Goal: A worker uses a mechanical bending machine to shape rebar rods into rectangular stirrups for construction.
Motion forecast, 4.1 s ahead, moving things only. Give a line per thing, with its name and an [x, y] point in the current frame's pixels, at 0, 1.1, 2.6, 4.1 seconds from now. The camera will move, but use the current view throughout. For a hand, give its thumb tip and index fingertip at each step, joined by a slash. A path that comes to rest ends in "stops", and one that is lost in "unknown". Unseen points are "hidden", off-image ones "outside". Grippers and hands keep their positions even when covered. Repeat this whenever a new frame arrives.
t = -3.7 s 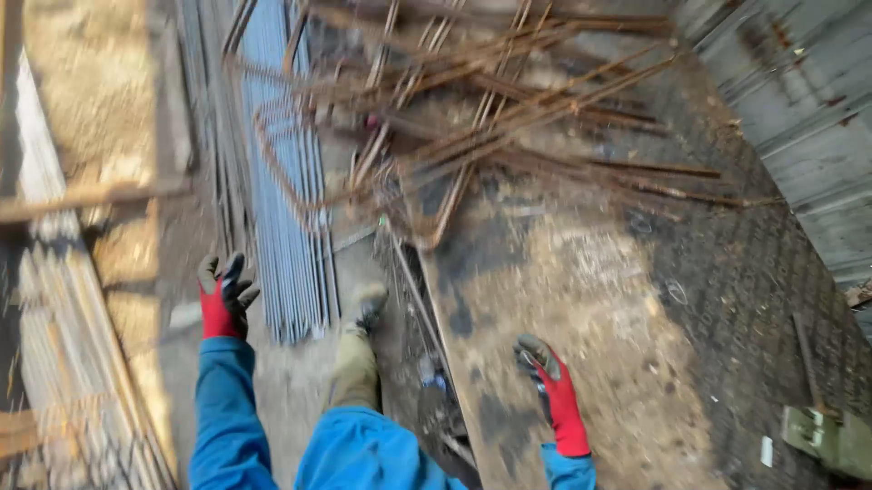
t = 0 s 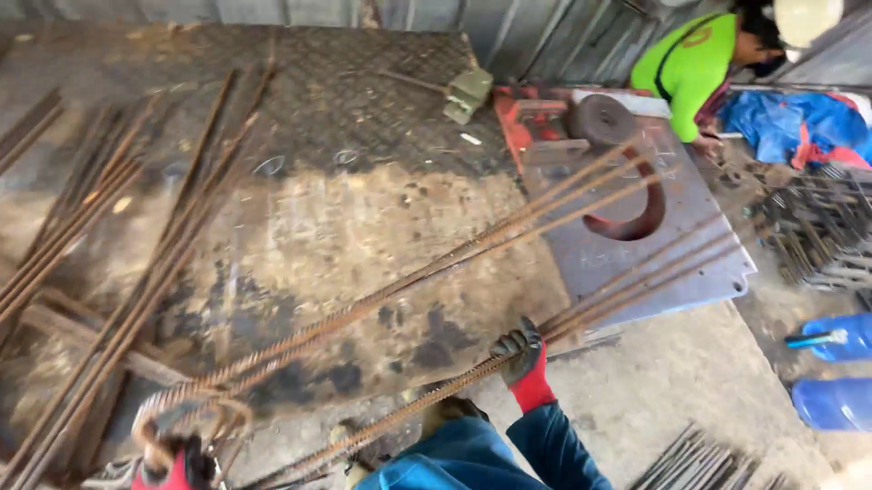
bunch of U-shaped rusty rebars: [422, 333] [505, 192] [462, 219] [504, 198]
left hand: [184, 452]/[169, 461] [339, 278]/[311, 264] [311, 289]/[290, 277] [311, 264]/[295, 257]
right hand: [525, 317]/[529, 346] [513, 227]/[514, 193] [467, 234]/[464, 217] [546, 236]/[539, 221]

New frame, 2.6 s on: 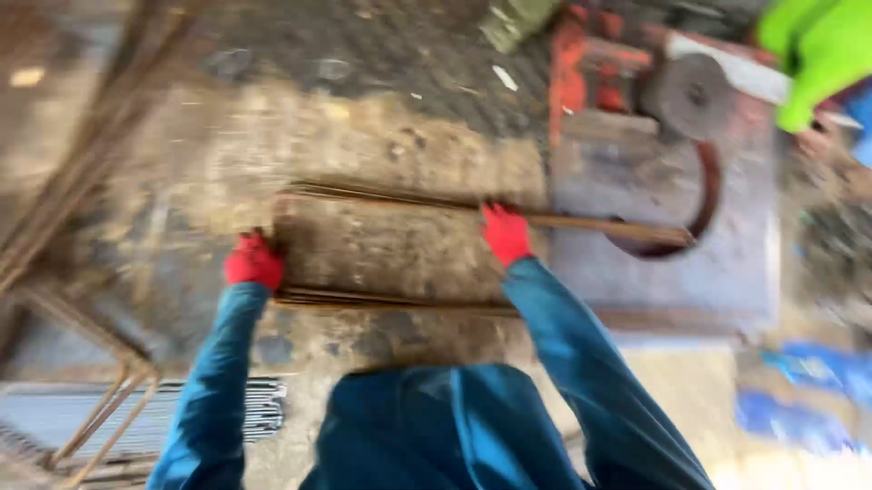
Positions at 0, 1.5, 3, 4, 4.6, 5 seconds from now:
bunch of U-shaped rusty rebars: [470, 245] [497, 256] [487, 252] [499, 253] [484, 252] [477, 256]
left hand: [280, 252]/[258, 228] [279, 229]/[261, 219] [281, 262]/[273, 255] [291, 238]/[279, 235] [301, 250]/[276, 247] [280, 250]/[260, 252]
right hand: [479, 224]/[482, 203] [573, 247]/[570, 229] [543, 333]/[548, 310] [533, 329]/[530, 304] [514, 332]/[522, 310] [539, 337]/[552, 314]

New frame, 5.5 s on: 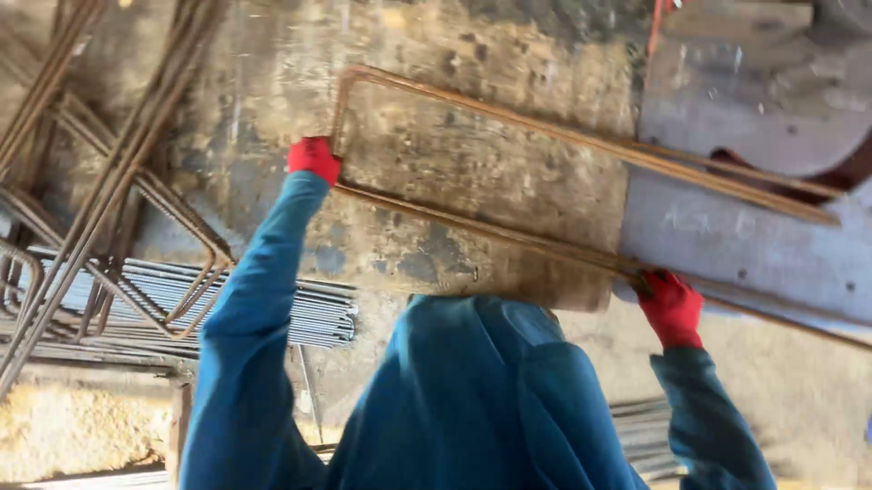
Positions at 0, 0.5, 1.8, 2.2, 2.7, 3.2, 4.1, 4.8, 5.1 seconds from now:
bunch of U-shaped rusty rebars: [572, 184] [572, 187] [562, 187] [555, 194] [554, 178] [561, 181] [562, 193] [556, 164] [552, 171]
left hand: [336, 154]/[329, 154] [340, 155]/[329, 150] [395, 75]/[384, 88] [449, 128]/[447, 104] [539, 128]/[545, 118] [529, 126]/[534, 112] [540, 118]/[532, 67] [322, 142]/[324, 147] [323, 136]/[318, 156]
right hand: [635, 281]/[643, 278] [635, 276]/[634, 259] [623, 276]/[624, 251] [631, 266]/[628, 253] [753, 184]/[765, 156] [763, 151]/[767, 161] [751, 166]/[753, 154] [733, 157]/[727, 143] [743, 156]/[736, 160]

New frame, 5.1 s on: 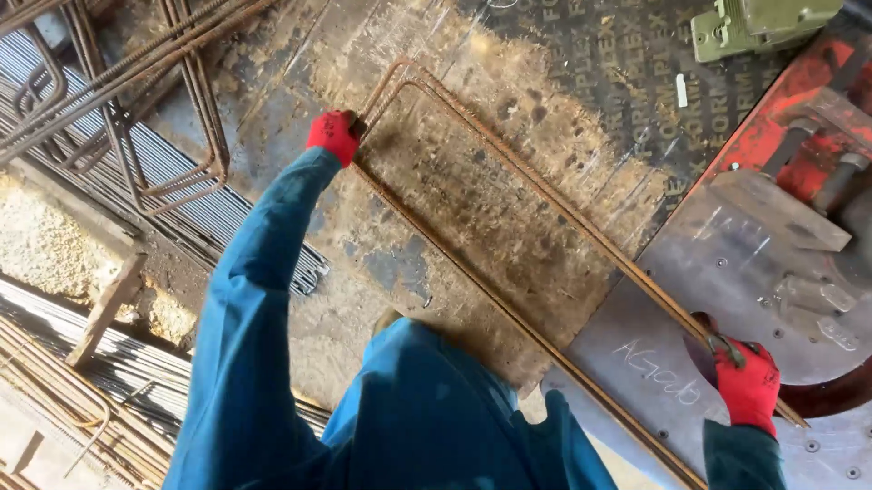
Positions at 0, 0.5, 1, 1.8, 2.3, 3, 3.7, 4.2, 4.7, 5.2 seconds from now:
single U-shaped rusty rebar: hidden [553, 264] [555, 294] [531, 410] [650, 459] outside outside outside outside outside
left hand: [365, 118]/[351, 133] [363, 130]/[354, 137] [513, 347]/[542, 323] [585, 437]/[619, 446] outside outside outside outside outside outside
right hand: [722, 345]/[715, 344] [716, 363]/[722, 353] [746, 401]/[752, 392] outside outside outside outside outside outside outside

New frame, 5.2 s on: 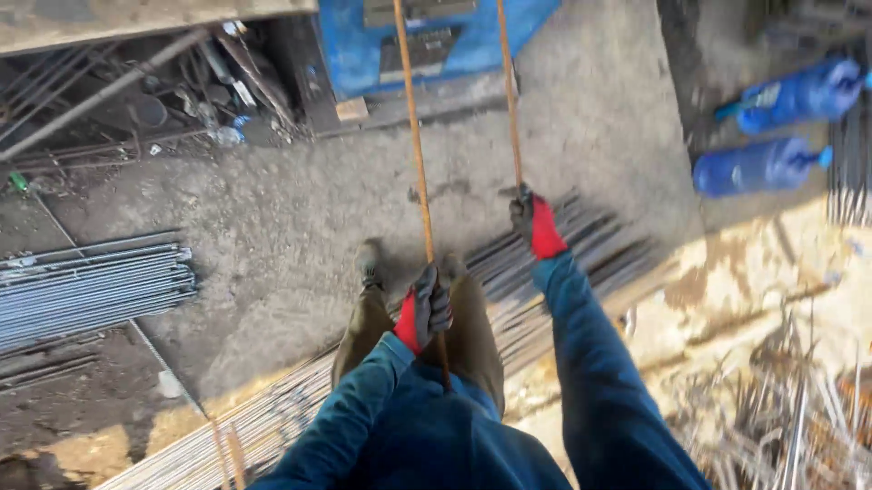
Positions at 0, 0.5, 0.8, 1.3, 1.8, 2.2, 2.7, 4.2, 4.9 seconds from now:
single U-shaped rusty rebar: [463, 109] [469, 49] [471, 34] [471, 35] [480, 32] [465, 33] [445, 17] [469, 17] outside
left hand: [434, 264]/[432, 297] [427, 267]/[423, 283] [408, 273]/[408, 269] [383, 272]/[393, 273] [446, 274]/[455, 275] [422, 278]/[429, 290] [378, 274]/[381, 295] [435, 229]/[435, 239] [433, 184]/[429, 202]
right hand: [521, 185]/[524, 203] [543, 172]/[516, 182] [571, 167]/[550, 176] [607, 145]/[601, 160] [535, 194]/[517, 200] [540, 187]/[519, 198] [579, 151]/[555, 167] [525, 190]/[509, 206] [539, 167]/[516, 178]

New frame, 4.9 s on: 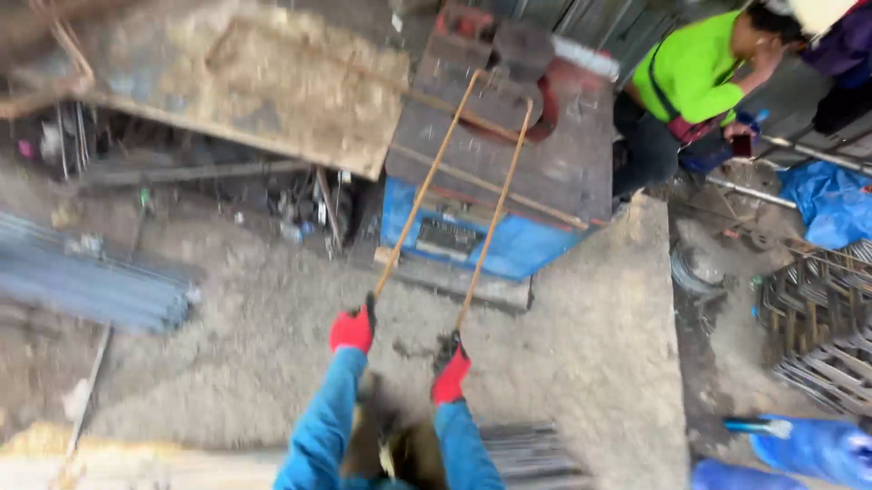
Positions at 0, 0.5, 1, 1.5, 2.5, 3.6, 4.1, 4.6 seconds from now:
bunch of U-shaped rusty rebars: [395, 116] [395, 116] [395, 116] [395, 116] [395, 116] [378, 152] [370, 157] [352, 144]
single U-shaped rusty rebar: [463, 204] [459, 204] [472, 181] [419, 91] [361, 120] hidden hidden hidden
left hand: [369, 303]/[365, 319] [363, 313]/[363, 336] [404, 285]/[407, 306] [391, 169]/[387, 167] [352, 149]/[348, 149] [215, 43]/[207, 49] [244, 35]/[250, 31] [247, 27]/[255, 26]
right hand: [461, 334]/[440, 335] [466, 347]/[469, 342] [478, 319]/[470, 325] [464, 124]/[467, 123] [458, 123]/[458, 118] [397, 99]/[397, 88] [393, 89]/[387, 82] [382, 67]/[393, 60]

